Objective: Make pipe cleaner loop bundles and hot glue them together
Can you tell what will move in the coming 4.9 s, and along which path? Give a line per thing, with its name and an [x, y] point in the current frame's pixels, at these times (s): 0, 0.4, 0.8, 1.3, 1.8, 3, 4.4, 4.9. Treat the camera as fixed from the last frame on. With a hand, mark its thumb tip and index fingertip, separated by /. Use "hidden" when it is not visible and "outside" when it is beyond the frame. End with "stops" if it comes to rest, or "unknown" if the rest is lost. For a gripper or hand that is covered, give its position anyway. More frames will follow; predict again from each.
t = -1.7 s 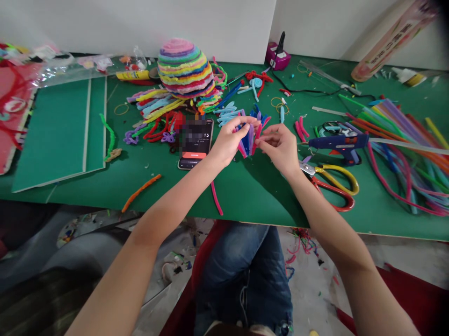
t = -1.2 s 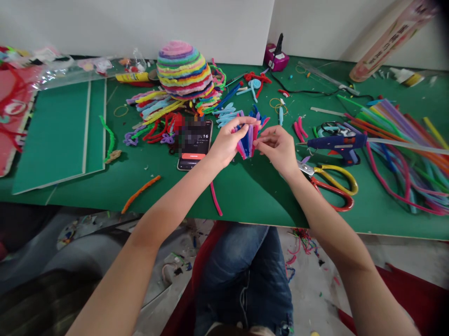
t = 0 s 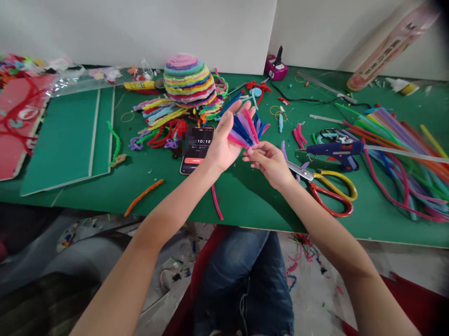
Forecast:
pink, purple and blue pipe cleaner bundle: [244, 131] [245, 131] [250, 140] [252, 141] [253, 137] [253, 140] stops
left hand: [228, 109]/[242, 100] [217, 104]/[245, 104] [234, 111]/[254, 120] [252, 134]/[255, 131] [251, 131]/[253, 126] [255, 132]/[255, 133] [255, 134]/[257, 134] [255, 136]/[254, 136]
right hand: [247, 151]/[252, 149] [253, 147]/[259, 146] [263, 140]/[266, 139] [273, 139]/[271, 132] [259, 150]/[267, 127] [261, 151]/[264, 135] [267, 139]/[265, 138] [267, 139]/[265, 141]

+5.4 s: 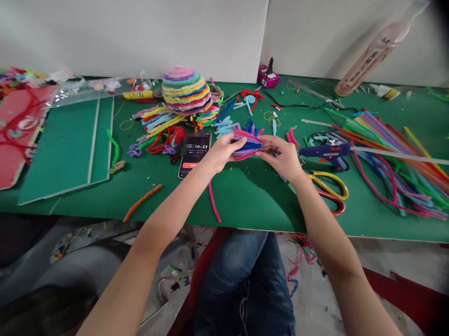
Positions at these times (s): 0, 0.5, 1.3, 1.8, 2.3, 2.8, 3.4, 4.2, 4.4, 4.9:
pink, purple and blue pipe cleaner bundle: [248, 146] [247, 142] [247, 144] [249, 142] [249, 142] [253, 137] [247, 141] [251, 160] [251, 161] [250, 172]
left hand: [248, 137]/[249, 139] [254, 146]/[252, 138] [253, 148]/[252, 139] [253, 146]/[251, 138] [254, 142]/[251, 138] [240, 121]/[252, 145] [246, 139]/[246, 138] [250, 153]/[252, 147] [249, 158]/[251, 152] [252, 163]/[249, 163]
right hand: [256, 155]/[255, 139] [257, 154]/[258, 141] [259, 146]/[259, 144] [262, 138]/[260, 142] [261, 140]/[262, 142] [269, 140]/[264, 139] [267, 137]/[266, 136] [254, 150]/[258, 154] [255, 153]/[257, 156] [254, 159]/[254, 160]

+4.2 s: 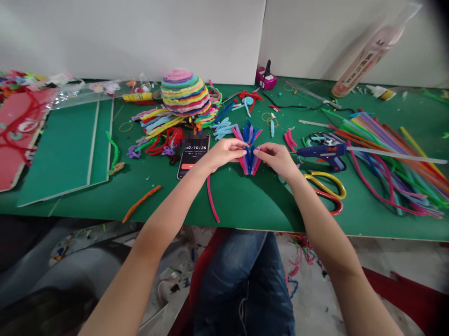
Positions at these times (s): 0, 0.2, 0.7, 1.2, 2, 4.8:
pink, purple and blue pipe cleaner bundle: [249, 161] [249, 162] [248, 172] [248, 171] [247, 172] [234, 136]
blue hot glue gun: [325, 151] [325, 151] [325, 151] [325, 151] [325, 151] [298, 144]
left hand: [248, 153]/[251, 148] [248, 159]/[249, 153] [250, 163]/[247, 163] [244, 161]/[250, 160] [252, 165]/[248, 167] [234, 123]/[233, 129]
right hand: [252, 150]/[256, 154] [253, 153]/[255, 156] [252, 160]/[252, 160] [255, 156]/[254, 159] [253, 161]/[251, 159] [276, 153]/[290, 157]

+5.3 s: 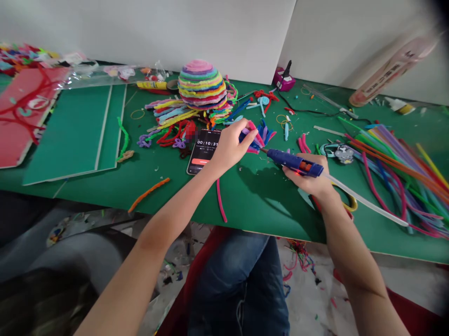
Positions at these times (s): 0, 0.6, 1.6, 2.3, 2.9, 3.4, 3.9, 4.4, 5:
pink, purple and blue pipe cleaner bundle: [251, 139] [252, 139] [252, 135] [242, 125] [235, 116] [249, 135] [251, 143] stops
blue hot glue gun: [295, 163] [296, 163] [327, 151] stops
long pink pipe cleaner: [218, 190] [218, 190] [218, 190] [218, 190] [223, 198] [387, 131] [311, 95] [314, 90] [300, 127]
left hand: [258, 130]/[254, 135] [259, 131]/[254, 136] [254, 120]/[251, 130] [244, 111]/[239, 116] [235, 101]/[234, 107] [259, 135]/[257, 134] [261, 143]/[258, 141] stops
right hand: [285, 169]/[298, 174] [288, 169]/[300, 174] [312, 157]/[317, 155] [285, 179]/[291, 182] [244, 165]/[244, 168] [277, 138]/[278, 140] [271, 146]/[272, 150] [269, 146]/[272, 150] [263, 150]/[270, 151]

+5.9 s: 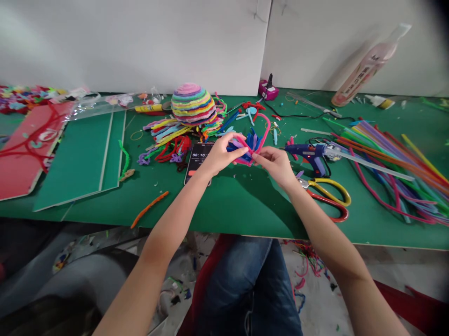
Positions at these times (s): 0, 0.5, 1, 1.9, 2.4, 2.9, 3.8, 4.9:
pink, purple and blue pipe cleaner bundle: [241, 149] [247, 138] [246, 139] [243, 143] [243, 143] [248, 143] [237, 144] [240, 144]
long pink pipe cleaner: [268, 123] [291, 124] [290, 127] [285, 134] [276, 138] [294, 133] [290, 177] [302, 130]
left hand: [250, 148]/[246, 142] [260, 155]/[252, 146] [259, 154]/[250, 148] [257, 153]/[248, 134] [255, 155]/[250, 132] unknown
right hand: [251, 155]/[255, 159] [261, 145]/[264, 150] [258, 148]/[260, 152] [265, 142]/[262, 156] [262, 144]/[262, 155] [264, 144]/[259, 149] [255, 156]/[251, 158] [256, 155]/[253, 154]

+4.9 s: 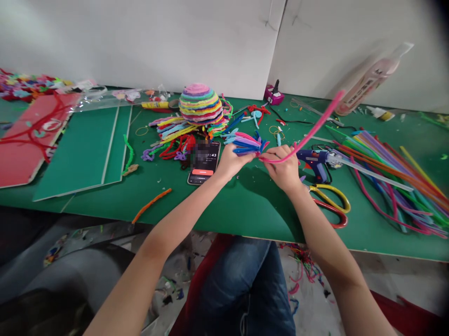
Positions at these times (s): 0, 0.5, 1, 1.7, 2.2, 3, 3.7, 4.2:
pink, purple and blue pipe cleaner bundle: [246, 146] [249, 147] [249, 147] [248, 188] stops
long pink pipe cleaner: [309, 136] [301, 121] [308, 114] [293, 165] [272, 161] [264, 158] [259, 166] [265, 164]
left hand: [260, 154]/[255, 149] [259, 157]/[257, 154] [260, 151]/[258, 149] [249, 206]/[255, 189] [251, 215]/[258, 195] [253, 217]/[258, 194] [254, 214]/[259, 194] [251, 186]/[251, 179]
right hand: [261, 158]/[257, 157] [262, 157]/[258, 157] [263, 157]/[260, 158] [262, 196]/[259, 197] [262, 193]/[261, 193] [258, 188]/[259, 188] [286, 183]/[296, 193] [300, 163]/[303, 161]

